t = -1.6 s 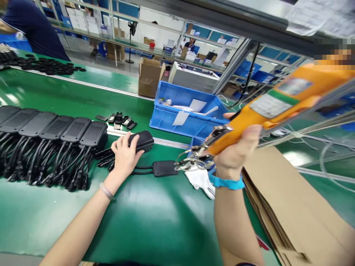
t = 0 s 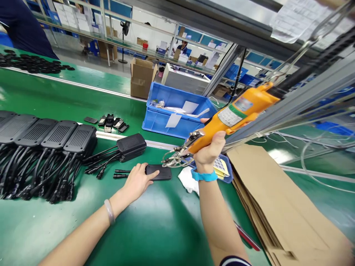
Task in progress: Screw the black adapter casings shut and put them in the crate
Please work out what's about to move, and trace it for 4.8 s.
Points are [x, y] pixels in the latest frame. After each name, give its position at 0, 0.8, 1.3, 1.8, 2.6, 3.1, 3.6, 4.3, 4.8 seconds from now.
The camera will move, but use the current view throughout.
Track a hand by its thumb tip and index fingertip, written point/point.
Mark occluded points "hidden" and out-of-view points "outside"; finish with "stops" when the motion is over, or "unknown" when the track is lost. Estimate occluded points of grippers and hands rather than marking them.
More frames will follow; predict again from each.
orange electric screwdriver: [230, 118] [223, 132] [198, 114] [177, 115] [222, 119] [191, 131] [276, 133] [212, 92] [212, 92]
black adapter with cables: [159, 173] [158, 173] [160, 173] [156, 174] [156, 171] [154, 174] [157, 166] [135, 148] hidden
stack of black adapters: [131, 147] [131, 147] [131, 147] [131, 147] [131, 147] [131, 147] [131, 147] [131, 147] [138, 170]
left hand: [149, 180]/[158, 171] [150, 181]/[157, 172] [151, 181]/[157, 171] [151, 181]/[157, 172] [152, 182]/[153, 166] [154, 180]/[152, 172] [147, 174]/[151, 159] [130, 158]/[131, 145] [125, 182]/[132, 154]
right hand: [223, 131]/[203, 122] [215, 142]/[197, 132] [191, 126]/[178, 118] [156, 130]/[161, 129] [180, 134]/[183, 134] [163, 144]/[165, 147] [204, 144]/[208, 138] [196, 145]/[201, 135] [142, 191]/[153, 154]

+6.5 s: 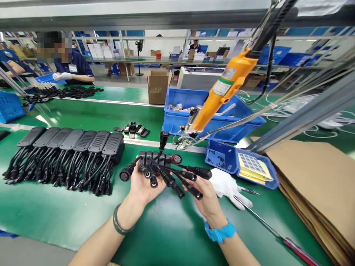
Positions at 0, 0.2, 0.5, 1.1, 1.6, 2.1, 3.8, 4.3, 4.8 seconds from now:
stack of black adapters: [157, 164] [163, 168] [172, 175] [175, 174] [181, 174] [178, 176] outside outside hidden
left hand: [143, 156]/[155, 159] [150, 159]/[165, 167] [159, 175]/[169, 178] [167, 184]/[171, 183] [170, 187]/[172, 184] [170, 184]/[168, 178] unknown
right hand: [192, 175]/[184, 174] [187, 175]/[178, 171] [190, 186]/[182, 167] [189, 192]/[188, 169] [180, 192]/[190, 169] [172, 193]/[194, 169] outside outside outside

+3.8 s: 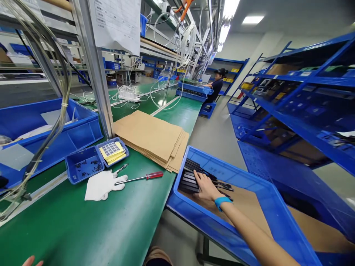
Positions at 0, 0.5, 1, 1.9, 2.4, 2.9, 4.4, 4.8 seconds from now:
right hand: [196, 194]/[193, 170] [189, 190]/[194, 173] [155, 166]/[152, 156] unknown

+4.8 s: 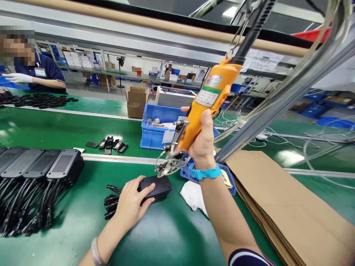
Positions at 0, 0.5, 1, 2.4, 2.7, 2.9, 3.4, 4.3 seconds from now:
orange electric screwdriver: [205, 103] [200, 110] [206, 120] [210, 138] [218, 105] [227, 69] [163, 110] [212, 103]
left hand: [151, 195]/[154, 185] [151, 195]/[154, 185] [151, 195]/[154, 185] [158, 203]/[154, 187] [157, 203]/[155, 186] [152, 201]/[154, 185] [149, 199]/[155, 186] [151, 197]/[149, 179]
right hand: [205, 109]/[183, 110] [198, 117]/[180, 121] [203, 129]/[184, 129] [199, 145]/[190, 145] unknown

